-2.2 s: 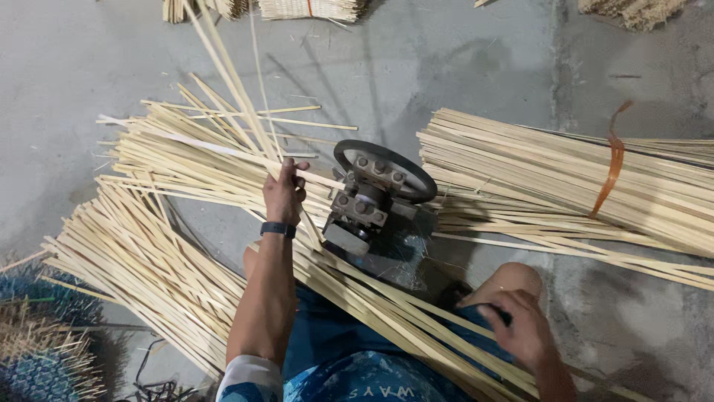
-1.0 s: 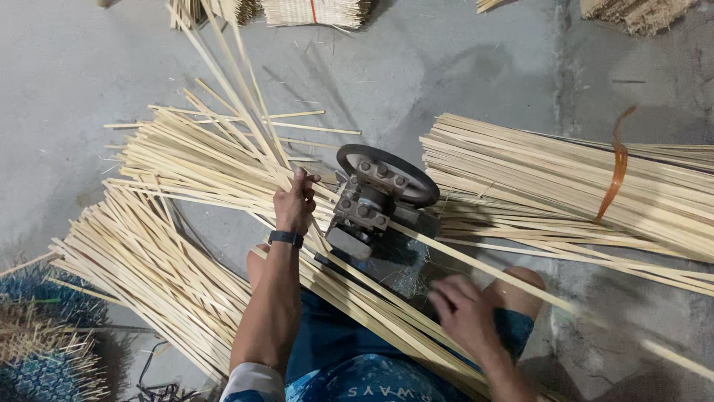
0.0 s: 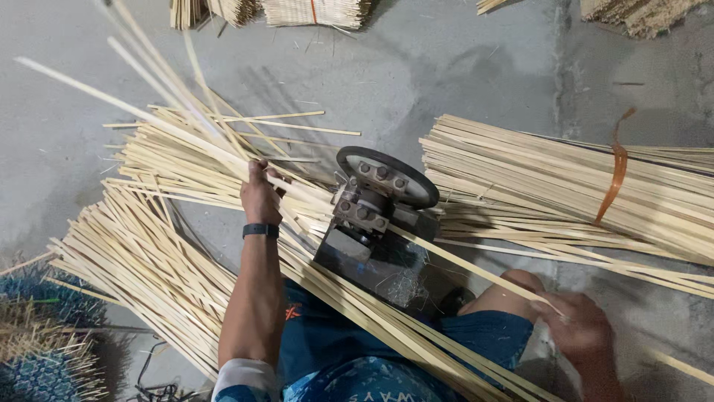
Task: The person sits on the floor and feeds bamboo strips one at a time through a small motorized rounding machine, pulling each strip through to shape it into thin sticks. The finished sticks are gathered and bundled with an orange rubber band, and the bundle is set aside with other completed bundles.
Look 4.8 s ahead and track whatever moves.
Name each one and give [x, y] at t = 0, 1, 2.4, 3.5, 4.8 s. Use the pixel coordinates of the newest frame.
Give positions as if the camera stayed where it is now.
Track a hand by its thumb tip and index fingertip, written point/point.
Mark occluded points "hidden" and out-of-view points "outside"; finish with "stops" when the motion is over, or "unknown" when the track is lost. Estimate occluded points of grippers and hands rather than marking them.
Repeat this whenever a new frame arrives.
handful of thin shaved bamboo sticks: [201, 112] [254, 116] [251, 114] [263, 119] [258, 120]
flat bamboo strip: [547, 300] [170, 102] hidden hidden hidden
flat bamboo strip: hidden [550, 318] [190, 124] hidden hidden
flat bamboo strip: hidden hidden [568, 308] [221, 127] hidden
flat bamboo strip: hidden hidden hidden [483, 332] [503, 267]
left hand: [254, 163]/[269, 163] [295, 164]/[300, 170] [286, 161]/[298, 170] [302, 165]/[305, 170] [304, 170]/[302, 168]
right hand: [537, 307]/[540, 293] [552, 326]/[557, 319] [586, 326]/[588, 317] [454, 313]/[455, 306] [434, 310]/[434, 304]

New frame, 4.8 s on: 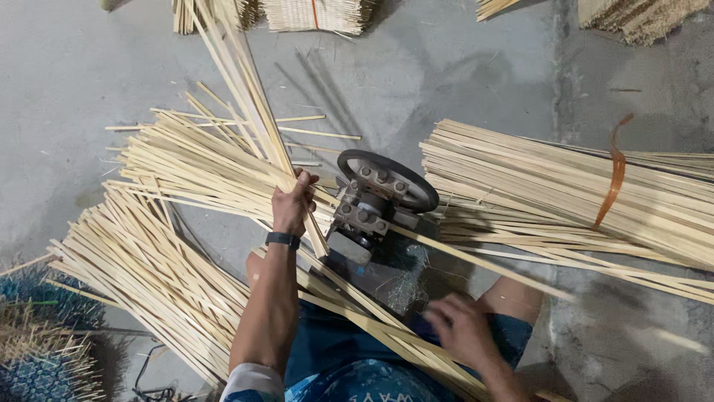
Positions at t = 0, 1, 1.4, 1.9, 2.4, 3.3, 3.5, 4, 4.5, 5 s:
handful of thin shaved bamboo sticks: [259, 123] [227, 125] [238, 134] [261, 123] [250, 130] [246, 128] [258, 123] [255, 134] [236, 135] [269, 123]
flat bamboo strip: hidden [548, 324] [525, 294] [334, 201] [165, 108] hidden hidden hidden hidden hidden
flat bamboo strip: hidden hidden hidden hidden [543, 326] [429, 249] [302, 187] [171, 125] hidden hidden
flat bamboo strip: hidden hidden hidden hidden hidden hidden [435, 330] [554, 318] [526, 292] [338, 199]
left hand: [304, 174]/[302, 172] [268, 162]/[275, 165] [287, 176]/[287, 175] [303, 172]/[305, 175] [290, 169]/[293, 172] [297, 172]/[296, 173] [300, 170]/[299, 167] [289, 168]/[291, 169] [279, 169]/[281, 176] [315, 174]/[314, 174]
right hand: [432, 314]/[433, 308] [564, 335]/[567, 327] [514, 303]/[519, 285] [421, 336]/[422, 334] [560, 328]/[563, 324] [414, 340]/[415, 335] [429, 332]/[430, 330] [582, 319]/[583, 317] [502, 299]/[503, 284] [420, 333]/[425, 332]

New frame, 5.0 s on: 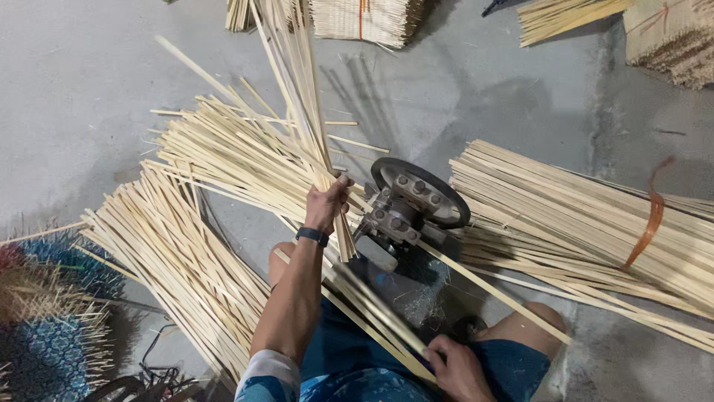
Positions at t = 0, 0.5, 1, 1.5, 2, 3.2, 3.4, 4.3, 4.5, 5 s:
handful of thin shaved bamboo sticks: [307, 123] [297, 125] [274, 137] [298, 130] [303, 130] [296, 133] [303, 129] [274, 128] [268, 138] [298, 126]
flat bamboo strip: [363, 204] [209, 104] hidden hidden hidden hidden hidden hidden hidden hidden
flat bamboo strip: [430, 355] [509, 337] [552, 327] [434, 250] [287, 143] hidden hidden hidden hidden hidden
flat bamboo strip: hidden hidden hidden hidden hidden [516, 307] [501, 291] [227, 109] hidden hidden
flat bamboo strip: hidden hidden hidden hidden hidden hidden hidden [573, 343] [544, 328] [430, 243]
left hand: [344, 177]/[343, 177] [334, 173]/[334, 171] [314, 162]/[316, 170] [339, 173]/[337, 172] [340, 172]/[340, 171] [335, 181]/[330, 177] [338, 178]/[337, 177] [306, 163]/[311, 165] [307, 162]/[308, 169] [336, 172]/[339, 176]
right hand: [427, 351]/[432, 350] [507, 341]/[505, 327] [571, 327]/[575, 311] [461, 335]/[457, 321] [523, 317]/[521, 305] [455, 296]/[459, 277] [424, 338]/[426, 332] [595, 366]/[604, 366] [550, 340]/[552, 331] [424, 362]/[425, 360]

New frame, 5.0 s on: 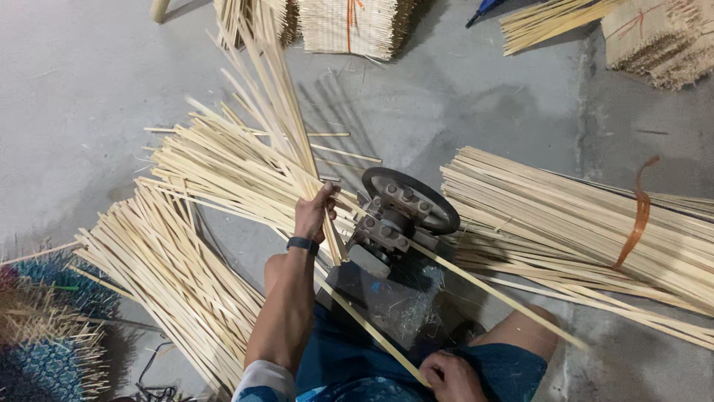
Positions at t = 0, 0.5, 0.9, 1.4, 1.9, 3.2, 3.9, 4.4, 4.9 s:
bamboo strip bundle tied with orange band: [605, 223] [605, 223] [605, 223] [605, 223] [605, 223] [605, 223] [605, 223] [605, 223] outside
handful of thin shaved bamboo sticks: [290, 140] [291, 142] [270, 147] [286, 150] [300, 143] [187, 303] hidden hidden hidden
flat bamboo strip: [424, 250] [206, 117] hidden hidden hidden hidden hidden hidden hidden
flat bamboo strip: [396, 355] [457, 345] [561, 360] [538, 331] [332, 195] hidden hidden hidden hidden
left hand: [329, 183]/[332, 187] [328, 181]/[330, 184] [305, 176]/[308, 180] [331, 190]/[329, 188] [341, 189]/[335, 182] [235, 300]/[183, 335] [462, 323]/[470, 300] [566, 283]/[584, 230] [576, 231]/[607, 173]
right hand: [424, 370]/[425, 368] [461, 356]/[455, 342] [587, 372]/[589, 363] [482, 325]/[487, 309] [447, 358]/[447, 352] [436, 352]/[438, 342] [577, 353]/[574, 344] [612, 294]/[606, 293] [648, 243]/[641, 242]

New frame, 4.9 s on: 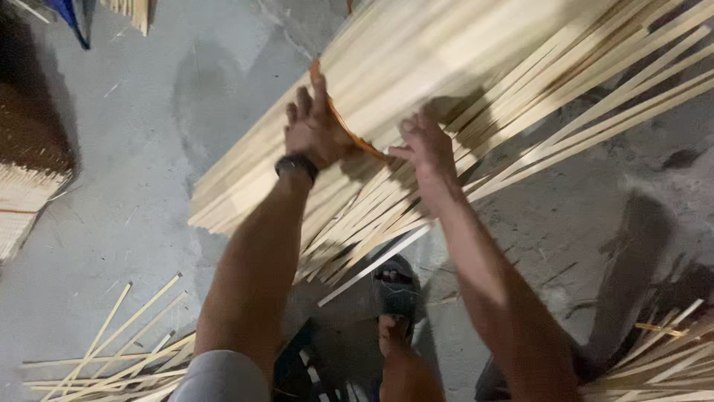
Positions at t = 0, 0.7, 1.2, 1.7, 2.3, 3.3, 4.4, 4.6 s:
bamboo strip bundle tied with orange band: [374, 95] [363, 96] [343, 94] [343, 96] [360, 80] stops
large bunch of loose flat bamboo strips: [469, 156] [451, 170] [449, 165] [450, 171] [546, 176] outside outside outside
left hand: [368, 158]/[321, 74] [341, 134]/[312, 55] [312, 96]/[294, 30] [323, 103]/[296, 52] [398, 278]/[383, 234] outside outside outside
right hand: [411, 126]/[417, 111] [419, 183]/[404, 187] [430, 146]/[405, 142] [410, 154]/[381, 155] [503, 226]/[456, 195] outside outside outside

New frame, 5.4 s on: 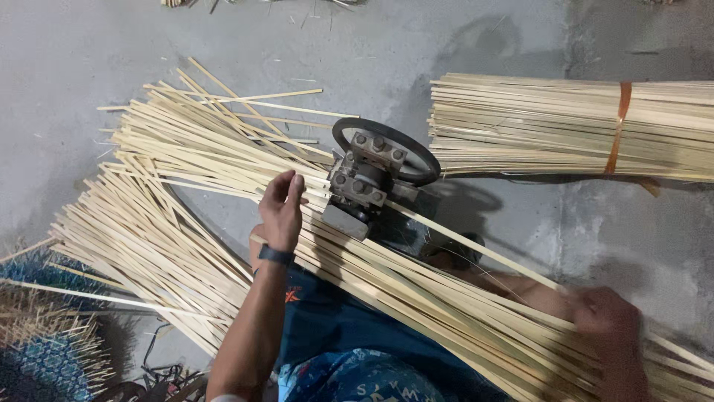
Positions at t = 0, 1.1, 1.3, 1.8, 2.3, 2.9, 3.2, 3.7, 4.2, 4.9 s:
flat bamboo strip: [524, 271] [178, 114] [212, 134] [245, 104] [264, 99] [277, 106] [247, 108] [253, 107] [275, 111] [238, 103]
flat bamboo strip: hidden [531, 297] [547, 300] [555, 285] [472, 229] [230, 108] [184, 102] hidden hidden hidden
flat bamboo strip: hidden hidden hidden hidden hidden hidden [510, 283] [553, 275] [478, 238] [182, 112]
left hand: [297, 179]/[294, 174] [287, 150]/[286, 144] [261, 147]/[261, 137] [290, 150]/[294, 157] [301, 147]/[312, 149] [310, 139]/[320, 140] [276, 138]/[292, 136] [287, 144]/[298, 151] [302, 149]/[312, 151] [270, 141]/[281, 141]
right hand: [570, 293]/[571, 286] [532, 297]/[543, 296] [578, 310]/[593, 316] [585, 302]/[607, 315] [450, 277]/[452, 266] [454, 286]/[454, 279] [530, 294]/[526, 280] [585, 299]/[576, 284] [425, 272]/[426, 266] [565, 293]/[571, 283]

